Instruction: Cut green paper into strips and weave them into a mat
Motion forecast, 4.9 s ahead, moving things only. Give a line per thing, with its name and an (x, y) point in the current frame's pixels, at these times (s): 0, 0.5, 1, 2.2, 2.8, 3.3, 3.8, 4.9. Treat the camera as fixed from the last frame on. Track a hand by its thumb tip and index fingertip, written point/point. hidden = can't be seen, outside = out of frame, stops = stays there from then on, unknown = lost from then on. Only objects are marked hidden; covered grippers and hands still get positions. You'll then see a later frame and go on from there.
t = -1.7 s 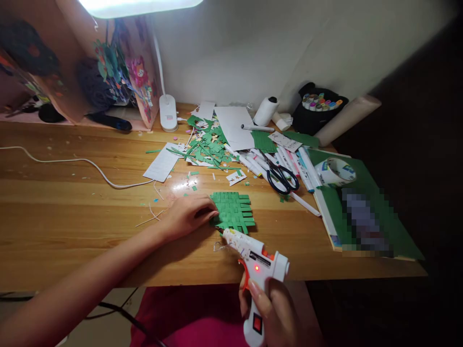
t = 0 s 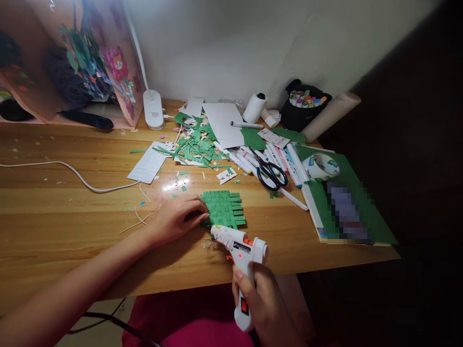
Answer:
left hand: (206, 215)/(207, 218) (206, 215)/(206, 217) (206, 215)/(207, 217) (206, 217)/(206, 220) (206, 217)/(206, 220) (206, 217)/(206, 220) (206, 218)/(205, 220) (208, 237)/(210, 229)
right hand: (233, 268)/(231, 290) (235, 268)/(233, 277) (233, 263)/(231, 290) (232, 266)/(226, 278) (231, 269)/(227, 292) (230, 268)/(230, 296) (230, 269)/(227, 287) unknown

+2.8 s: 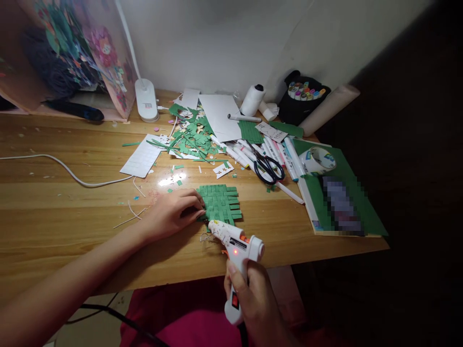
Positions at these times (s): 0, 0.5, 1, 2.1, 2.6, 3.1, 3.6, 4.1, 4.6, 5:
white hot glue gun: (237, 248) (236, 249) (236, 249) hidden hidden (177, 210) (143, 221) outside outside outside
left hand: (202, 211)/(202, 214) (201, 211)/(201, 215) (202, 212)/(201, 215) (204, 231)/(206, 223) unknown

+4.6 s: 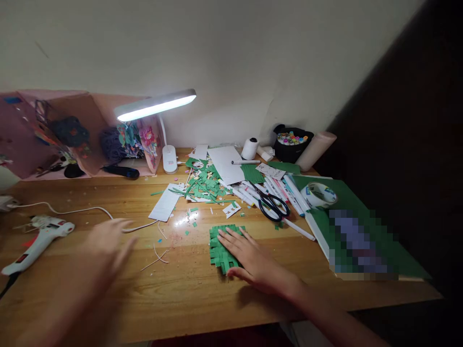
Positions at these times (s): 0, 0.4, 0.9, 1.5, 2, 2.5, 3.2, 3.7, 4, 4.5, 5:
woven green paper mat: (228, 249) (232, 247) (232, 246) (229, 249) (231, 247) (353, 181) hidden hidden hidden hidden hidden
lined green paper sheet: (252, 173) (252, 173) (252, 173) (252, 173) (252, 173) (252, 173) (252, 173) (251, 173) (251, 181) (220, 221) (216, 215)
right hand: (225, 278)/(217, 239) (254, 214)/(245, 213) (264, 198)/(262, 199) (233, 239)/(232, 225) (232, 232)/(235, 220) (371, 165)/(371, 164) (254, 182)/(250, 171) (256, 174)/(258, 175) (259, 190)/(250, 188) (249, 209)/(248, 201) (270, 208)/(275, 203)

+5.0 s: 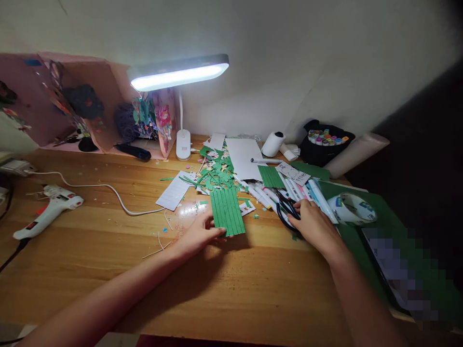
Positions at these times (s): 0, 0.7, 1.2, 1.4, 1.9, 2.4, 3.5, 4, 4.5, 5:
lined green paper sheet: (227, 212) (229, 212) (221, 210) (219, 209) (219, 198) (217, 208) (220, 196) stops
black scissors: (287, 207) (289, 208) (314, 202) (322, 191) (319, 192) (272, 216) (247, 257) stops
left hand: (231, 230)/(229, 221) (229, 221)/(231, 215) (217, 212)/(213, 200) (211, 205)/(203, 184) (269, 182)/(259, 185) (218, 212)/(208, 205) (222, 205)/(220, 201) stops
right hand: (289, 212)/(294, 208) (290, 214)/(296, 210) (302, 199)/(308, 203) (308, 190)/(313, 198) (333, 177)/(314, 194) (286, 200)/(266, 219) (259, 256)/(233, 272) (261, 258)/(233, 270) (263, 259)/(235, 270) (260, 258)/(240, 274)

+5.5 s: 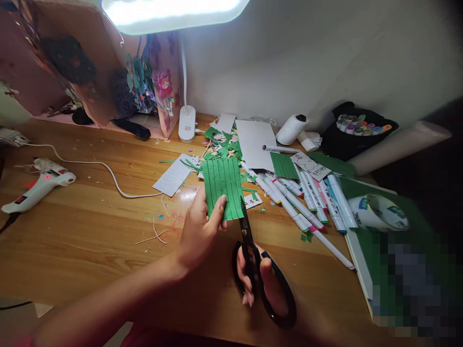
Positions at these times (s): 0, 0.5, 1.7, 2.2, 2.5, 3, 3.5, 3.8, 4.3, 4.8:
lined green paper sheet: (223, 189) (228, 192) (239, 204) (242, 208) (245, 213) (246, 213) (249, 218) (248, 218) (233, 196) (218, 183)
black scissors: (251, 252) (253, 250) (259, 246) (261, 246) (265, 247) (265, 247) (268, 248) (267, 247) (258, 252) (248, 256)
left hand: (229, 199)/(227, 193) (233, 201)/(232, 196) (244, 211)/(241, 210) (246, 214)/(245, 213) (250, 219)/(247, 222) (253, 220)/(248, 222) (256, 223)/(250, 225) (256, 222)/(249, 225) (238, 205)/(236, 202) (222, 193)/(220, 191)
right hand: (265, 260)/(239, 269) (269, 250)/(239, 266) (268, 238)/(240, 256) (271, 239)/(241, 259) (275, 236)/(238, 254) (273, 237)/(236, 253) (277, 232)/(239, 257) (274, 233)/(240, 258) unknown

